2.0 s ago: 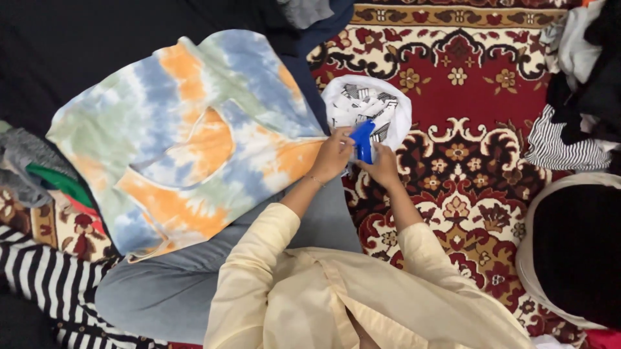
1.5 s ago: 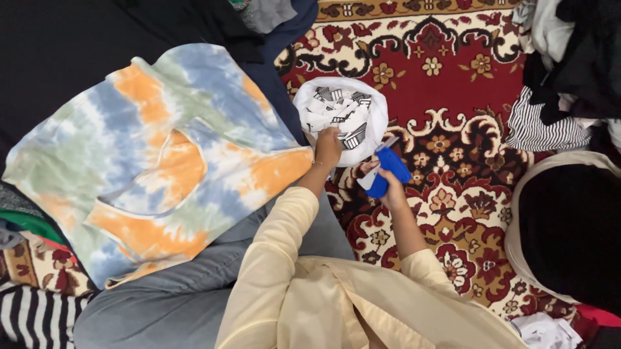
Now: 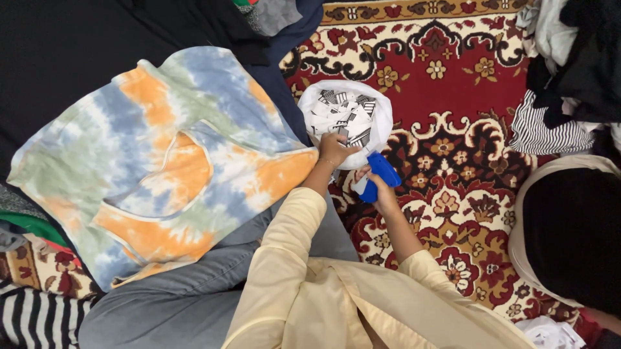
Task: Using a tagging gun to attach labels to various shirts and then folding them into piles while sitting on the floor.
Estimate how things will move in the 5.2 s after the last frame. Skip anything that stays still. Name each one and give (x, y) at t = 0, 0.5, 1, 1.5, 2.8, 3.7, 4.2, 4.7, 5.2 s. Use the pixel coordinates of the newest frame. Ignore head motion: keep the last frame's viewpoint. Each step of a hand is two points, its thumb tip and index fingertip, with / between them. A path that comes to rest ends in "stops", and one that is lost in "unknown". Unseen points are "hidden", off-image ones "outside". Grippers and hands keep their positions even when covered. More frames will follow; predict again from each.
blue tagging gun: (378, 174) (381, 165) (382, 164) (385, 161) (196, 195) (206, 186) (198, 195) stops
tie-dye tank top: (165, 163) (165, 163) (165, 163) (165, 163) (182, 157) (169, 167) (168, 165) (166, 164) (173, 159)
black-and-white striped paper tag: (343, 136) (358, 134) (362, 138) (365, 149) (179, 203) (193, 196) (182, 208) stops
left hand: (354, 147)/(346, 142) (355, 144)/(355, 129) (360, 146)/(363, 131) (363, 154)/(371, 138) (131, 202)/(117, 199) (116, 216)/(119, 210) (141, 222)/(136, 210) (133, 221)/(128, 207) (141, 214)/(129, 208)
right hand: (365, 168)/(369, 162) (369, 162)/(365, 158) (372, 161)/(368, 157) (376, 156)/(376, 151) (183, 198)/(176, 197) (199, 190)/(183, 186) (194, 208)/(183, 194) stops

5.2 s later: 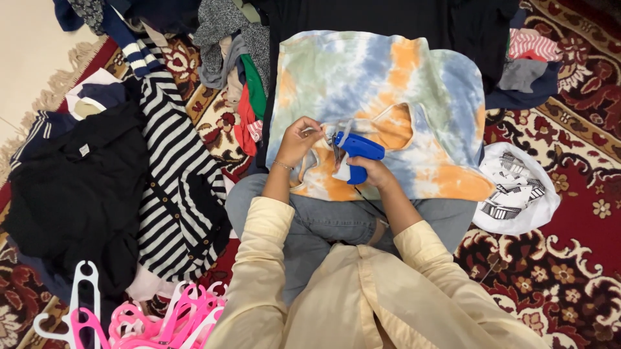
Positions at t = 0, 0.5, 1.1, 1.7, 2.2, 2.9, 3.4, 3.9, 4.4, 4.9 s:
black-and-white striped paper tag: (339, 152) (337, 154) (340, 153) (345, 153) (352, 147) (346, 142) (344, 141) (345, 142) (344, 148) (340, 140)
left hand: (324, 133)/(319, 123) (326, 132)/(325, 132) (311, 121)/(310, 128) (274, 111)/(258, 102) (320, 119)/(315, 97) (324, 123)/(326, 102) (327, 122)/(327, 104) (334, 125)/(333, 119) (339, 132)/(337, 128) (333, 130)/(336, 122)

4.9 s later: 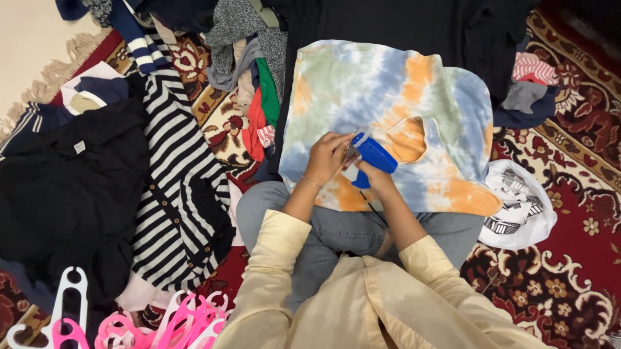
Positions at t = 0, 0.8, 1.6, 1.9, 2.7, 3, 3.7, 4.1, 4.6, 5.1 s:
blue tagging gun: (372, 157) (370, 160) (384, 168) (403, 176) (579, 254) (508, 239) (493, 251) stops
tie-dye tank top: (390, 124) (389, 127) (395, 136) (395, 136) (395, 136) (395, 136) (395, 136) (394, 134) (394, 141) (406, 144)
black-and-white striped paper tag: (349, 153) (349, 151) (346, 147) (335, 137) (343, 134) stops
left hand: (348, 145)/(353, 137) (347, 145)/(354, 140) (349, 143)/(349, 133) (335, 133)/(333, 122) (501, 275)/(517, 277) (491, 298)/(495, 290) (353, 145)/(358, 134) (327, 133)/(321, 123) (330, 128)/(324, 122) (324, 80)/(318, 77)
right hand: (354, 165)/(356, 158) (356, 162)/(357, 171) (361, 165)/(358, 166) (380, 173)/(376, 176) (546, 240)/(551, 235) (492, 249)/(513, 243) (475, 157)/(475, 147) (438, 134)/(431, 112) (446, 131)/(445, 126) (497, 97)/(497, 90)

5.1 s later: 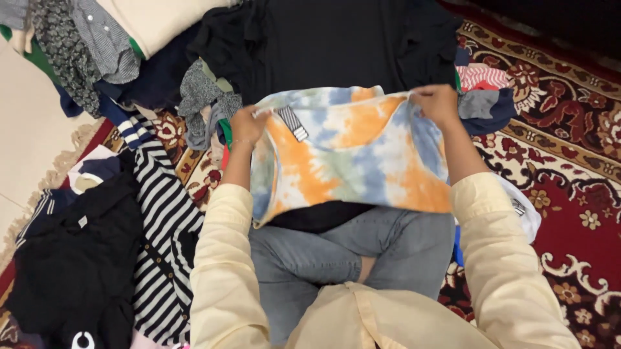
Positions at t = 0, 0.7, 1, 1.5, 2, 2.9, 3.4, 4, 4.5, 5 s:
tie-dye tank top: (351, 155) (342, 78) (339, 76) (333, 70) (331, 71) (340, 119) (331, 118) (331, 120) (342, 115) (342, 115)
left hand: (266, 115)/(262, 114) (292, 4)/outside (273, 73)/(266, 49) (252, 142)/(244, 141) (256, 146)/(250, 138) (262, 189)/(243, 176) (244, 194)/(246, 188) (253, 197)/(251, 184) (352, 165)/(343, 145) (303, 174)/(290, 160)
right hand: (413, 99)/(412, 94) outside (403, 51)/(406, 31) (418, 133)/(429, 130) (424, 131)/(428, 122) (440, 176)/(441, 153) (429, 165)/(434, 153) (424, 168)/(427, 154) (367, 151)/(374, 132) (379, 139)/(394, 122)

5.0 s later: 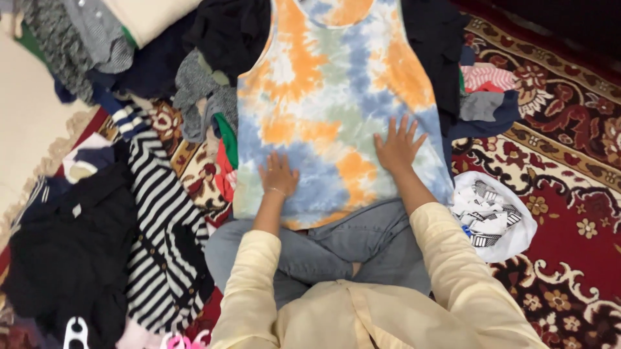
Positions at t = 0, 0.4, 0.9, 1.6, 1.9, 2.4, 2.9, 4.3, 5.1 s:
black T-shirt: (70, 250) (70, 250) (70, 250) (103, 243) (106, 251) (144, 252) (162, 252) (194, 259) (180, 221)
left hand: (296, 169)/(285, 154) (301, 194)/(300, 194) (182, 221)/(177, 216) (144, 273)/(139, 269) (164, 265)/(164, 261) (238, 260)/(239, 262) (152, 236)/(131, 236) (229, 282)/(207, 276) (161, 222)/(133, 211)
right hand: (375, 135)/(393, 118) (289, 180)/(286, 162) (220, 204)/(210, 200) (176, 231)/(178, 228) (173, 225)/(178, 225) (185, 213)/(196, 206) (195, 224)/(180, 204) (250, 200)/(252, 193) (246, 152)/(233, 145)

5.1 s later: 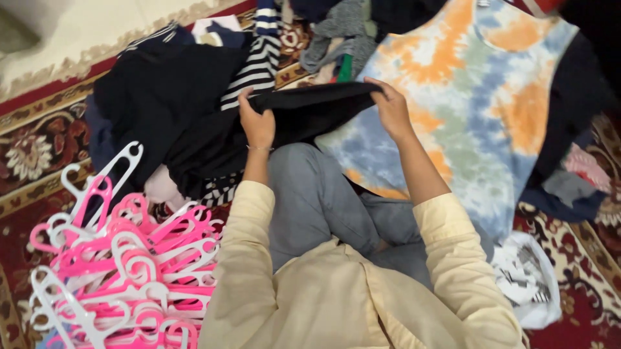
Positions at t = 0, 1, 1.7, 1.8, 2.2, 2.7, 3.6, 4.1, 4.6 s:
black T-shirt: (267, 121) (381, 127) (440, 186) (449, 193) (466, 227) (438, 184) (436, 179) (444, 170) (443, 173)
left hand: (265, 108)/(252, 85) (335, 88)/(333, 82) (417, 184)/(409, 173) (422, 205)/(415, 199) (459, 201)/(450, 200) (406, 84)/(398, 72) (377, 124)/(365, 119) (382, 132)/(365, 137) (374, 121)/(364, 123)
right hand: (370, 94)/(364, 82) (419, 116)/(410, 119) (539, 198)/(542, 201) (541, 192)/(547, 201) (558, 171)/(559, 175) (529, 159)/(551, 149) (531, 212)/(535, 218) (526, 208)/(533, 215) (541, 219)/(544, 228)

